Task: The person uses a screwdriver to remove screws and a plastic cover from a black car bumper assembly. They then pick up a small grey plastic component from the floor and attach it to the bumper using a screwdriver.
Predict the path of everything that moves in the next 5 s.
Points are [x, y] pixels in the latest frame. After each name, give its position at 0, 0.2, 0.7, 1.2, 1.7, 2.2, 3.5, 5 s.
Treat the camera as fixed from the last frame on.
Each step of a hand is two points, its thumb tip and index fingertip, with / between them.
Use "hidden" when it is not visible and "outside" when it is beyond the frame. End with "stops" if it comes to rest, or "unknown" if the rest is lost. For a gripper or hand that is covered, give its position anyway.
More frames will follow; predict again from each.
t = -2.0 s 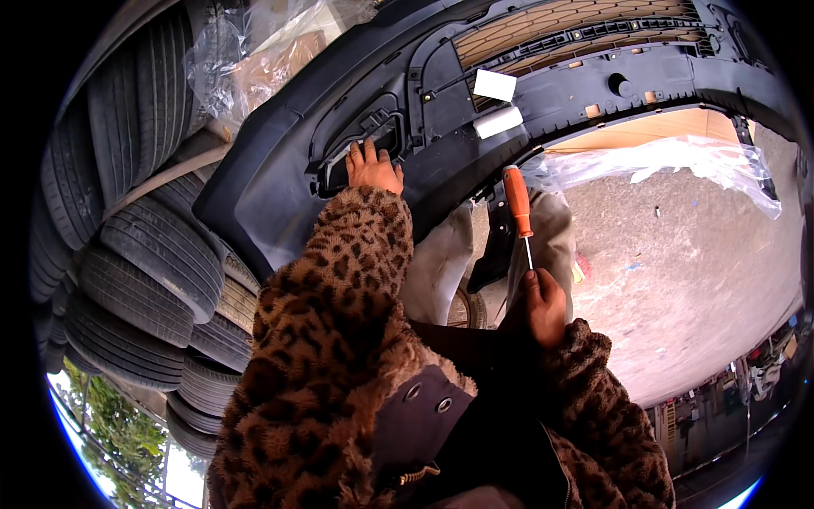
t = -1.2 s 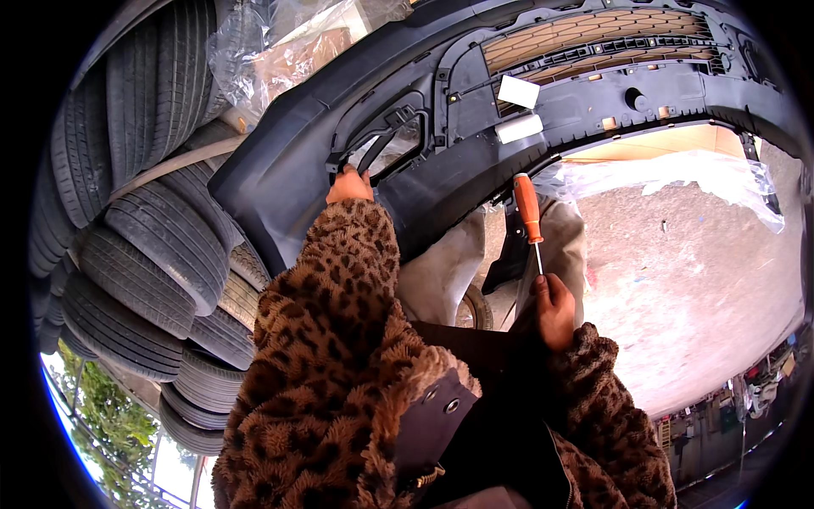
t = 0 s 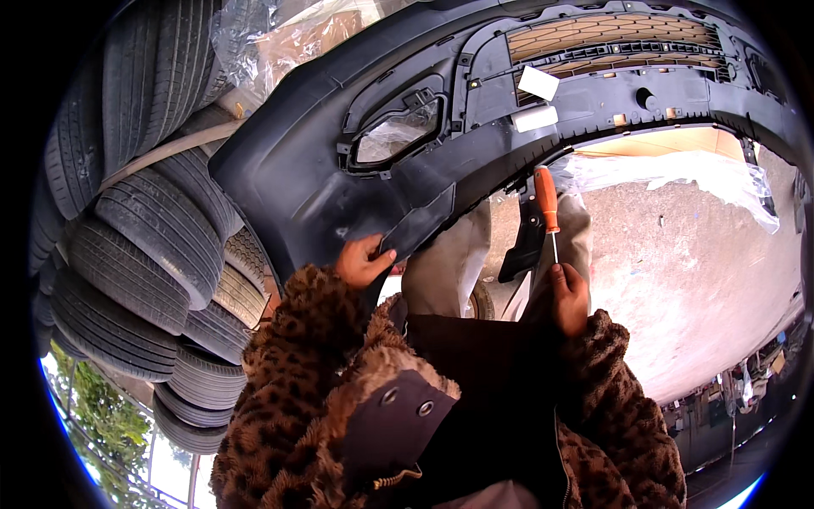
orange-handled screwdriver: [549, 216] [495, 199] [626, 307] [712, 317] [667, 355] [696, 347] hidden hidden
flat black plastic cover: [417, 224] [388, 265] [404, 170] [588, 166] [747, 197] [739, 200] hidden hidden
left hand: [392, 250]/[388, 249] [369, 301]/[370, 300] [393, 260]/[389, 234] [710, 335]/[714, 299] [768, 383]/[768, 367] [785, 332]/[781, 320] unknown
right hand: [556, 264]/[550, 279] [516, 252]/[509, 272] [603, 357]/[589, 353] [688, 347]/[674, 340] [650, 359]/[647, 356] [684, 354]/[681, 353] [806, 268]/[803, 267] unknown

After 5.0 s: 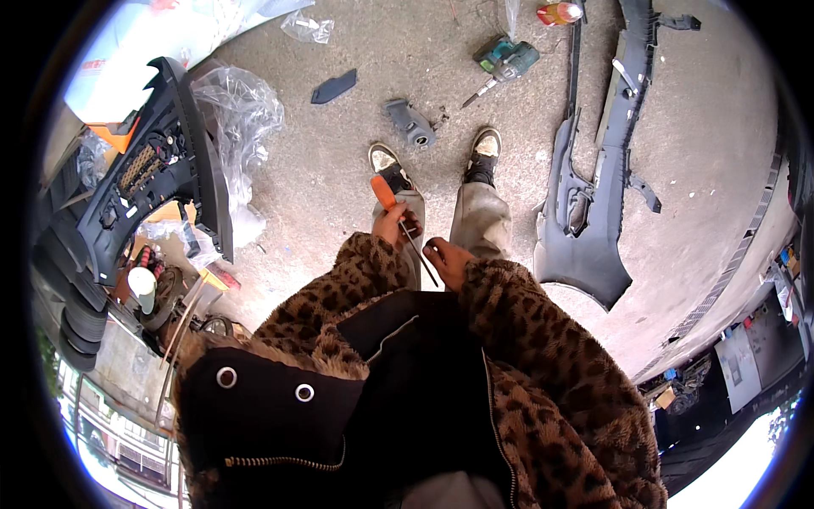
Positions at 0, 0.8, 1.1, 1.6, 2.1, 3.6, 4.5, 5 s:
orange-handled screwdriver: [390, 204] [372, 80] stops
small dark screwdriver: hidden hidden hidden hidden hidden [446, 123] [432, 321] [420, 452]
small metal screws: hidden [436, 108] [436, 110] [436, 151] hidden hidden hidden [376, 434]
left hand: [399, 201]/[403, 207] [367, 93]/[357, 88] [382, 130]/[380, 127] [412, 136]/[420, 148] [408, 139]/[414, 147] [433, 120]/[440, 134] [438, 350]/[434, 351] [362, 443]/[372, 436]
right hand: [426, 249]/[432, 247] [448, 121]/[436, 107] [445, 122]/[438, 116] [432, 151]/[432, 145] [464, 124]/[462, 117] [461, 126]/[458, 121] [438, 376]/[448, 362] [426, 457]/[422, 449]

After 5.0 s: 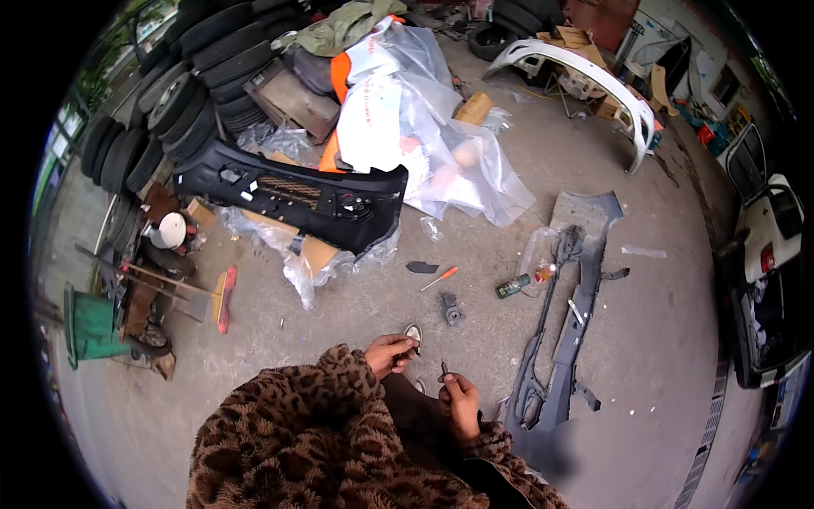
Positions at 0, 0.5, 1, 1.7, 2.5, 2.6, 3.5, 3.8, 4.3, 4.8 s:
grey plastic fog light housing: [450, 308] [450, 308] [450, 308] [450, 308] [449, 341] [437, 347] [243, 347] [191, 316] [170, 261] [167, 211]
small dark screwdriver: [445, 372] [383, 386] [446, 384] [498, 379] hidden hidden hidden hidden hidden [216, 212]
small metal screws: [416, 350] [333, 401] [398, 378] hidden hidden hidden hidden hidden hidden hidden
left hand: [407, 342]/[414, 347] [332, 382]/[340, 395] [400, 365]/[407, 367] [452, 328]/[442, 334] [441, 351]/[438, 361] [430, 361]/[426, 372] [254, 362]/[254, 369] [198, 331]/[196, 337] [170, 275]/[169, 276] [166, 224]/[166, 220]
right hand: [449, 376]/[441, 382] [386, 392]/[384, 394] [458, 383]/[459, 387] [500, 379]/[502, 379] [490, 379]/[494, 382] [480, 383]/[485, 386] [342, 302]/[350, 309] [245, 274]/[251, 279] [234, 242]/[236, 249] [215, 209]/[215, 219]

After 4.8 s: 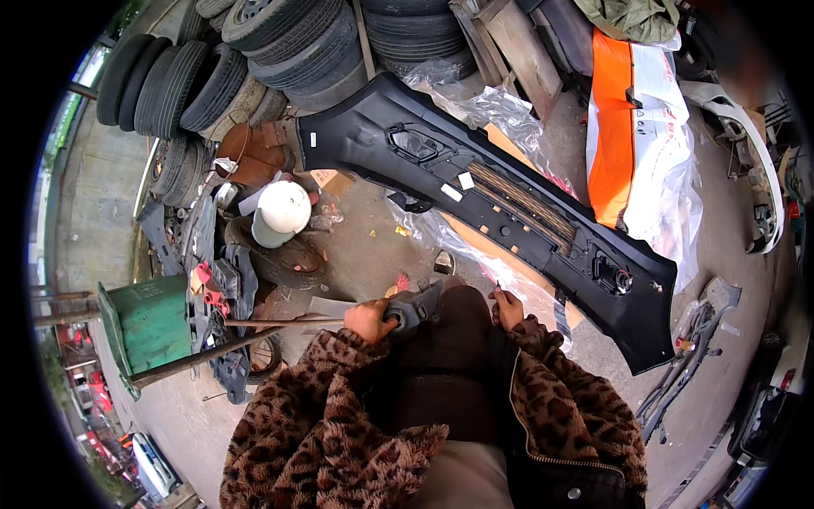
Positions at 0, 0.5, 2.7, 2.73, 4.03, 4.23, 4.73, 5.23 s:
grey plastic fog light housing: [412, 309] [420, 204] [416, 146] stops
small dark screwdriver: [496, 291] [463, 217] [394, 253] [395, 253] [392, 150] stops
left hand: [394, 320]/[386, 302] [398, 212]/[406, 189] [405, 141]/[412, 137] [405, 141]/[412, 137] [387, 151]/[387, 159] [392, 147]/[396, 154] [387, 138]/[394, 143] [388, 141]/[392, 147]
right hand: [497, 288]/[490, 299] [458, 214]/[457, 229] [391, 249]/[388, 257] [391, 249]/[389, 258] [391, 149]/[391, 156] [391, 150]/[392, 157] [392, 140]/[393, 146] [390, 145]/[392, 150]

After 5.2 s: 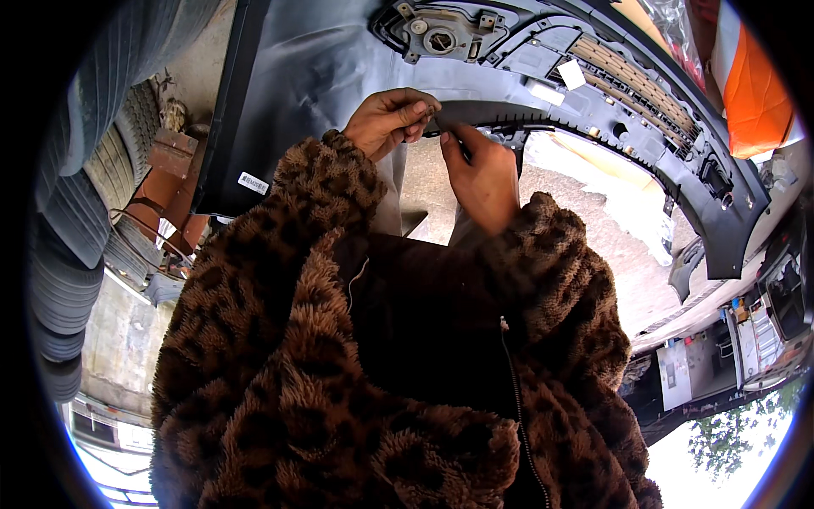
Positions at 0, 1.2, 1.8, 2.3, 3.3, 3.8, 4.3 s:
black car bumper: [600, 106] [600, 106] [600, 106] [600, 106] [561, 25] [561, 17] [559, 9]
small dark screwdriver: [446, 130] [413, 17] [404, 24] [415, 20] [426, 5] stops
small metal screws: [431, 109] [416, 11] hidden hidden hidden hidden hidden
left hand: [421, 105]/[436, 109] [412, 15]/[415, 20] [407, 14]/[419, 17] [417, 15]/[419, 16] [250, 63]/[250, 101] [254, 62]/[251, 98] [244, 63]/[246, 97]
right hand: [446, 138]/[451, 137] [409, 19]/[411, 15] [411, 25]/[414, 17] [408, 12]/[409, 16] [430, 9]/[437, 19] [418, 5]/[428, 18] [426, 5]/[427, 13]

